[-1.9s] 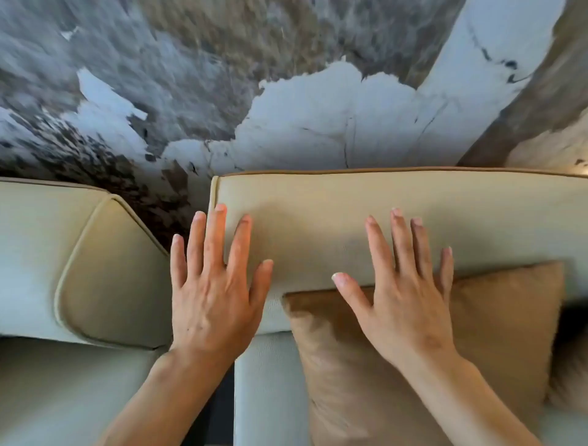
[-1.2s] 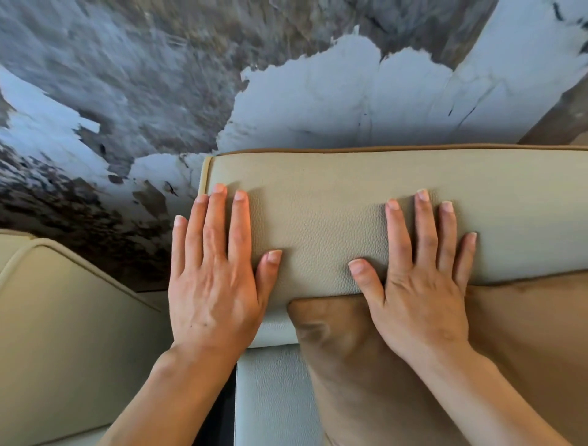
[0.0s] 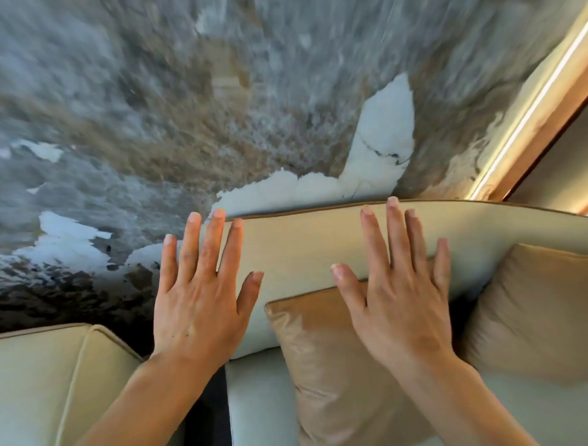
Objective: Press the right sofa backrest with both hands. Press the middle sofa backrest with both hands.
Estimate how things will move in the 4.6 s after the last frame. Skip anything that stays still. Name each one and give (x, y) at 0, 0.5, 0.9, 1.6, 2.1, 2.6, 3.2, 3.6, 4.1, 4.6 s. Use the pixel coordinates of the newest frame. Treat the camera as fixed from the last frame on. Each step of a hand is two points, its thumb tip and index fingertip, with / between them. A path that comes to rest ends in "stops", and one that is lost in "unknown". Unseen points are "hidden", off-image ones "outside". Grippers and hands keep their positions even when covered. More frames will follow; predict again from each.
cream sofa section with curved armrest: (60, 386) (60, 386) (60, 386) (60, 386) (60, 386) (60, 386) (60, 386) outside outside outside

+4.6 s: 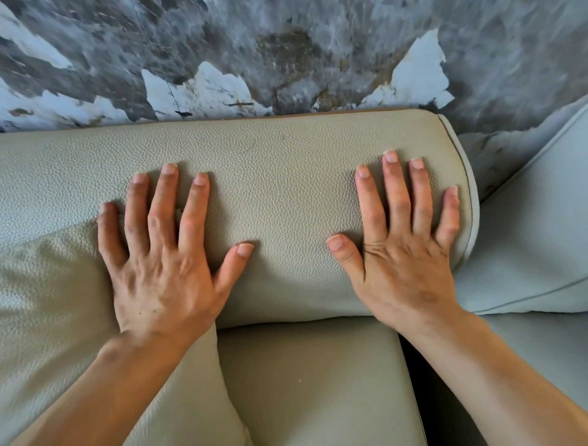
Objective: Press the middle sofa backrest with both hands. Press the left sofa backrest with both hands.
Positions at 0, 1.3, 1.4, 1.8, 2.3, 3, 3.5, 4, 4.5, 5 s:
cream sofa section with curved armrest: (253, 308) outside stops

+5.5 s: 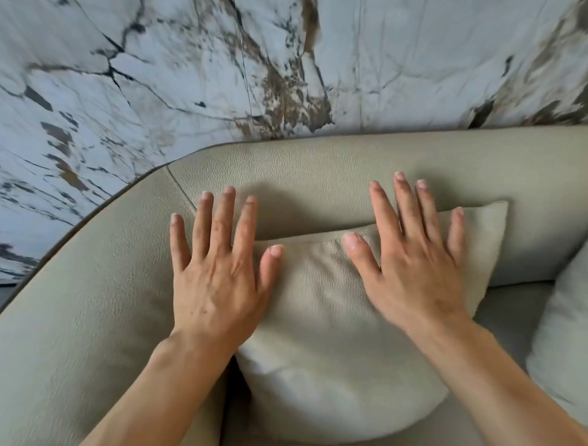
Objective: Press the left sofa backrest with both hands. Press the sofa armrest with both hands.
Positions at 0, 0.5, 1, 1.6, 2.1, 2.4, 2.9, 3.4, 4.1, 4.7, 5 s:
cream sofa section with curved armrest: (312, 285) (303, 236) (305, 239) (437, 397) stops
left hand: (270, 247)/(242, 206) (269, 224)/(244, 181) (269, 215)/(246, 174) (216, 281)/(183, 197) unknown
right hand: (350, 235)/(378, 188) (337, 220)/(361, 179) (334, 212)/(357, 170) (348, 252)/(390, 168) unknown

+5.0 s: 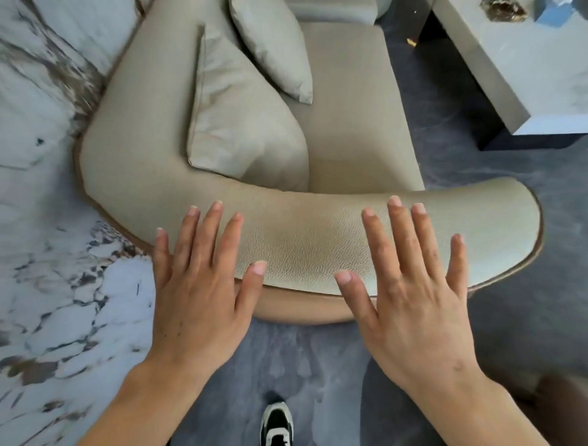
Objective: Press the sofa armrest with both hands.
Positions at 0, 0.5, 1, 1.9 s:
cream sofa section with curved armrest: (303, 156) (297, 179) (300, 155) (293, 121)
left hand: (257, 258)/(234, 219) (247, 236)/(247, 208) (250, 200)/(251, 178) (249, 144)/(251, 128)
right hand: (344, 269)/(374, 213) (327, 252)/(345, 220) (328, 216)/(344, 188) (319, 156)/(335, 138)

